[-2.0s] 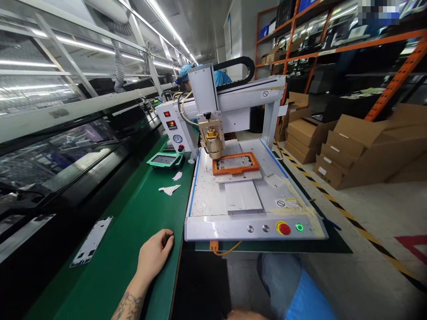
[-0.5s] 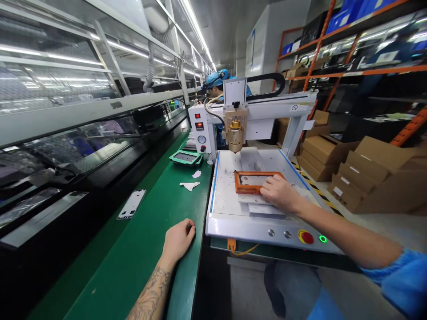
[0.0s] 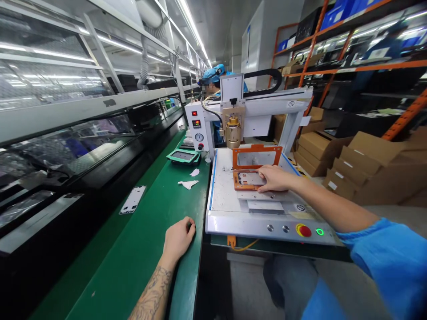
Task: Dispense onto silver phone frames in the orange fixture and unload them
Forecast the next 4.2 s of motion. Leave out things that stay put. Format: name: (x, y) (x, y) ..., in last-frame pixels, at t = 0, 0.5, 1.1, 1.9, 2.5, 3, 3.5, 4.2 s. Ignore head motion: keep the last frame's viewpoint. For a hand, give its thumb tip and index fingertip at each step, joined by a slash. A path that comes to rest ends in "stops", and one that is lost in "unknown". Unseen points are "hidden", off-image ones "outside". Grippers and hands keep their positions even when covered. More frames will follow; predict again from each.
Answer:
silver phone frame: (252, 179) (257, 169) (138, 291) (145, 257) (60, 261) (73, 256) stops
silver phone frame: hidden hidden outside outside outside outside (140, 313) (253, 176)
left hand: (192, 225)/(194, 227) (193, 224)/(194, 226) (141, 275)/(128, 257) (164, 282)/(146, 250) (55, 286)/(1, 298) unknown
right hand: (258, 188)/(265, 178) (258, 179)/(265, 170) (169, 285)/(166, 260) outside unknown

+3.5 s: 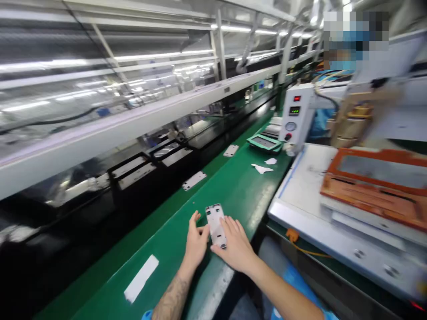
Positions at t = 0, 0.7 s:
silver phone frame: (216, 225) (359, 188)
right hand: (213, 248)/(220, 219) (365, 204)/(355, 189)

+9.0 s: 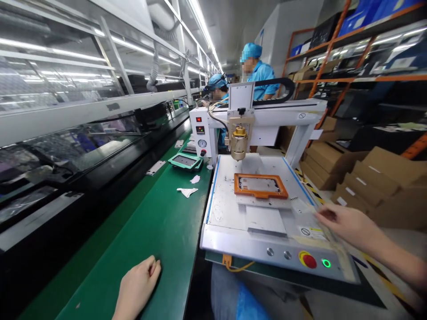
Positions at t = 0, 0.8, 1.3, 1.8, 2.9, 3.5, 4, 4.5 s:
silver phone frame: (259, 185) (259, 185) (251, 197) outside outside (56, 305) (54, 288) (54, 288)
orange hinged fixture lid: (260, 185) (259, 175) (264, 172) (264, 172) hidden hidden hidden hidden
left hand: (157, 262)/(148, 278) (155, 263)/(146, 279) (155, 266)/(149, 281) outside outside outside outside outside
right hand: (316, 215)/(322, 220) (265, 180)/(272, 180) (262, 196)/(264, 191) (187, 309)/(175, 296) outside/(153, 286) (170, 306)/(155, 275) (171, 301)/(154, 277) (172, 302)/(154, 277)

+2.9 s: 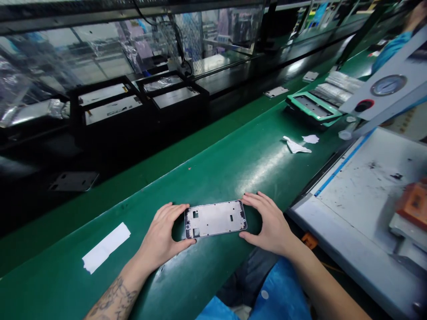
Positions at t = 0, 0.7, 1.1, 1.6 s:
silver phone frame: (215, 219) (186, 159) (186, 148) (186, 148)
silver phone frame: (73, 181) (73, 181) (105, 169) (151, 178)
left hand: (192, 236)/(187, 206) (170, 177)/(159, 157) (112, 174)/(110, 160) (146, 191)/(161, 172)
right hand: (243, 230)/(242, 200) (243, 221)/(243, 193) stops

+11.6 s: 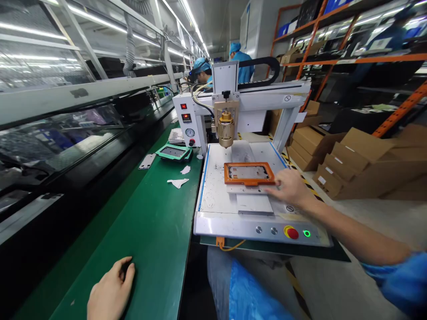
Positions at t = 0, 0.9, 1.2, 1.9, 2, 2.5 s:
silver phone frame: (248, 172) (235, 182) (230, 181) outside outside outside
left hand: (131, 260)/(130, 260) (131, 262)/(131, 260) (129, 278)/(131, 272) outside outside outside
right hand: (267, 186)/(280, 185) (251, 188)/(256, 176) (256, 180)/(257, 169) outside/(131, 293) (165, 304)/(140, 279) (163, 303)/(139, 277)

